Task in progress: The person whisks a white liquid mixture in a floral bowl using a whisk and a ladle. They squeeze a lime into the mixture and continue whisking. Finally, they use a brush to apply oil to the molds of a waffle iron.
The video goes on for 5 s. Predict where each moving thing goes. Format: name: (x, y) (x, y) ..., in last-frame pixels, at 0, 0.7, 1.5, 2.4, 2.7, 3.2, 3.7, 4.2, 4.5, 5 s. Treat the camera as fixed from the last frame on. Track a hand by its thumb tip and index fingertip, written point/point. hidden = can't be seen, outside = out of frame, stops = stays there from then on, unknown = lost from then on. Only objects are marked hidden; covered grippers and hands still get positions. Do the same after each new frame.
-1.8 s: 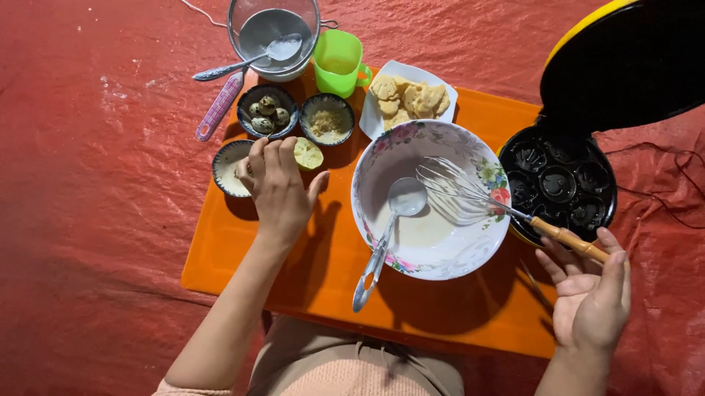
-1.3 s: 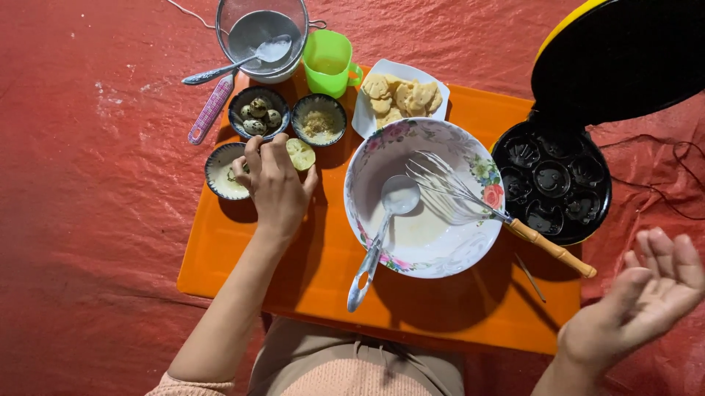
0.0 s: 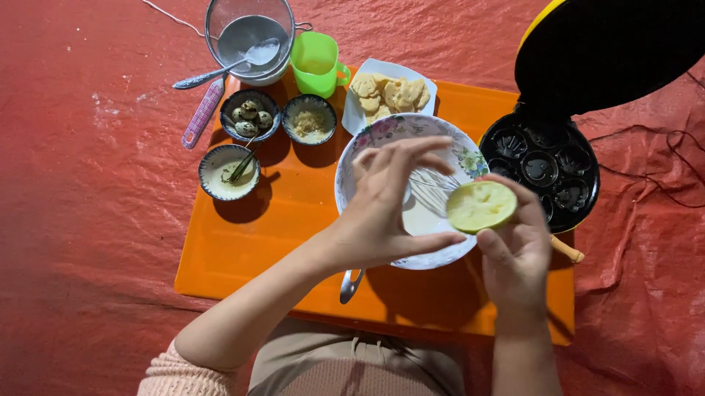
green lime half: (481, 206) (514, 206) (470, 209) (483, 199) (487, 195) (501, 186) (503, 182) (503, 180) stops
left hand: (462, 240)/(448, 144) (380, 207)/(357, 153) (385, 223)/(379, 195) stops
right hand: (483, 234)/(494, 180) (489, 221)/(529, 184) (454, 223)/(464, 189) (462, 204)/(471, 181) (464, 198)/(479, 178) (470, 186)/(497, 167) (476, 184)/(498, 163) (477, 183)/(498, 163) (479, 179)/(499, 164) (468, 189)/(504, 157)

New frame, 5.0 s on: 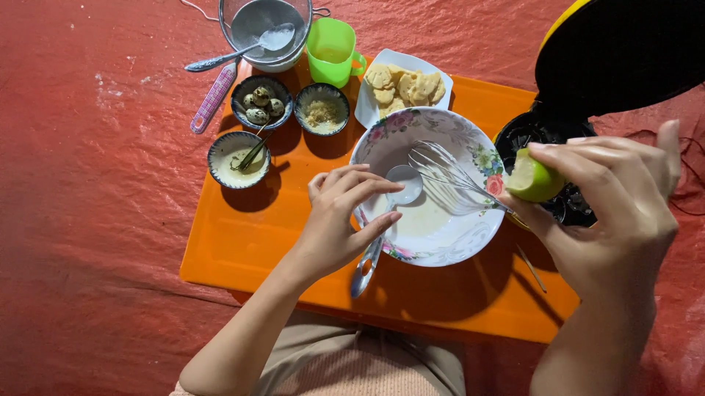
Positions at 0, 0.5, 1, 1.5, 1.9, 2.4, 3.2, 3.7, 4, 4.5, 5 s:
green lime half: (534, 176) (457, 187) (420, 206) (361, 176) (309, 163) (307, 150) stops
wire whisk with wooden handle: (498, 202) (498, 202) (498, 202) (498, 202) (498, 202) (498, 202) (510, 203) (532, 205) (532, 234) (492, 188) (488, 227)
metal ladle: (381, 228) (381, 228) (381, 228) (381, 228) (381, 228) (381, 228) (388, 225) (376, 197) (361, 175) (371, 180) (368, 178)
left hand: (399, 217)/(399, 193) (412, 232)/(413, 178) (432, 245)/(450, 171) (379, 209)/(372, 127) (321, 181)/(303, 141) (316, 172)/(301, 125) (396, 286)/(389, 247) (366, 211)/(369, 218) (348, 198)/(356, 205) (348, 208)/(354, 214) (342, 210)/(351, 217)
right hand: (495, 188)/(537, 157) (444, 204)/(458, 165) (431, 213)/(426, 159) (466, 223)/(461, 156) (646, 236)/(667, 207) (695, 257)/outside (534, 245)/(543, 223) (584, 236)/(576, 231) (601, 262)/(593, 264) (517, 222)/(513, 211) (529, 248)/(521, 247)

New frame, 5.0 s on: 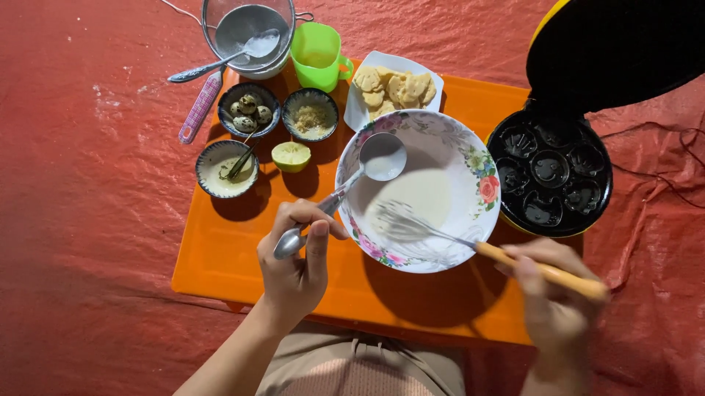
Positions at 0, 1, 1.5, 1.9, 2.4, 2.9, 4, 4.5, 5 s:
wire whisk with wooden handle: (465, 242) (488, 210) (477, 228) (503, 237) (499, 234) (484, 206) (483, 203) (490, 252) (516, 244)
metal ladle: (342, 192) (340, 201) (338, 201) (342, 202) (338, 200) (336, 200) (334, 200) (336, 203) (345, 213)
left hand: (319, 225)/(331, 230) (319, 230)/(330, 237) (314, 229)/(326, 234) (322, 229)/(330, 235) (318, 228)/(327, 232) (311, 228)/(323, 233) (308, 229)/(321, 234) (313, 229)/(321, 235) (338, 228)/(339, 235)
right hand: (520, 256)/(512, 255) (531, 231)/(526, 225) (527, 248)/(524, 240) (566, 254)/(560, 255) (560, 256)/(557, 256) (536, 224)/(533, 219) (538, 222)/(534, 215) (569, 245)/(555, 248) (611, 247)/(594, 247)

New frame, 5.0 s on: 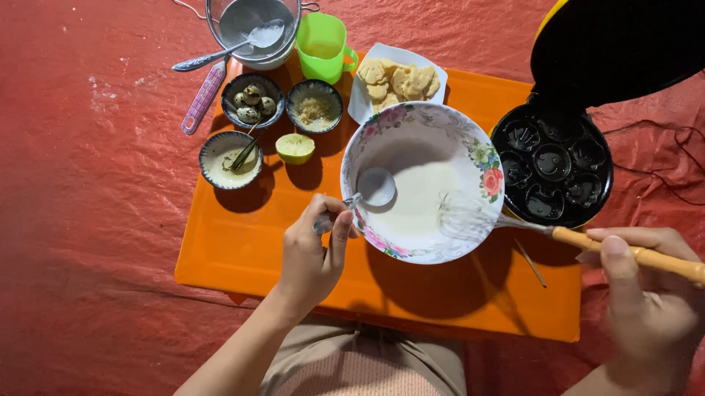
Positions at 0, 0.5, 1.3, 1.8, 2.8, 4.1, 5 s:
wire whisk with wooden handle: (531, 227) (533, 224) (519, 222) (521, 222) (514, 197) (487, 186) (518, 202)
right hand: (616, 235)/(599, 235) (609, 236)/(600, 235) (577, 238)/(573, 238) (583, 238)/(577, 238) (578, 209)/(575, 210) (533, 208)/(527, 201) (566, 229)/(563, 225)

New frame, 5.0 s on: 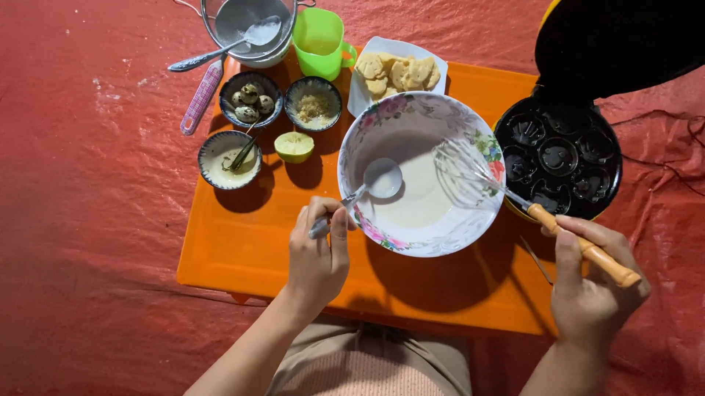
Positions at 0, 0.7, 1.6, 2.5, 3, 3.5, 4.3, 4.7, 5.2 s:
wire whisk with wooden handle: (519, 199) (512, 221) (522, 219) (516, 219) (509, 226) (518, 220) (515, 148) (501, 131) (516, 166)
right hand: (568, 227)/(566, 223) (566, 242)/(560, 244) (577, 243)/(570, 246) (572, 241)/(569, 244) (567, 235)/(569, 245) (585, 228)/(582, 233) (568, 120)/(574, 128) (552, 105)/(553, 114) (570, 128)/(579, 143)

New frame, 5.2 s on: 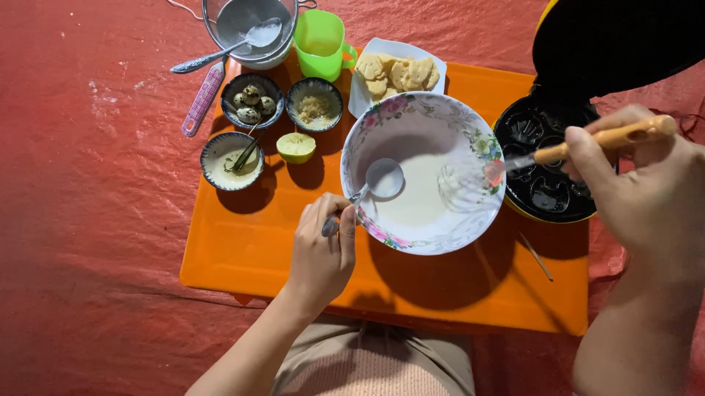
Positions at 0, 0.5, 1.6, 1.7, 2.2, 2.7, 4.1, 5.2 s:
wire whisk with wooden handle: (520, 162) (536, 185) (511, 195) (513, 190) (494, 140) (476, 189) (477, 185) (509, 180)
metal ladle: (359, 196) (359, 197) (360, 196) (359, 196) (358, 197) (350, 189) (345, 184) (359, 188)
left hand: (349, 212)/(350, 222) (350, 213)/(351, 222) (350, 213)/(351, 222) (349, 212)/(350, 223) (349, 215)/(350, 224) (337, 215)/(344, 222) (329, 207)/(337, 212) (351, 197)/(352, 210)
right hand: (572, 124)/(581, 138) (616, 140)/(621, 154) (559, 165)/(568, 181) (560, 165)/(572, 179) (542, 126)/(561, 130) (536, 167)/(530, 176) (531, 199)/(526, 188) (560, 202)/(556, 192)

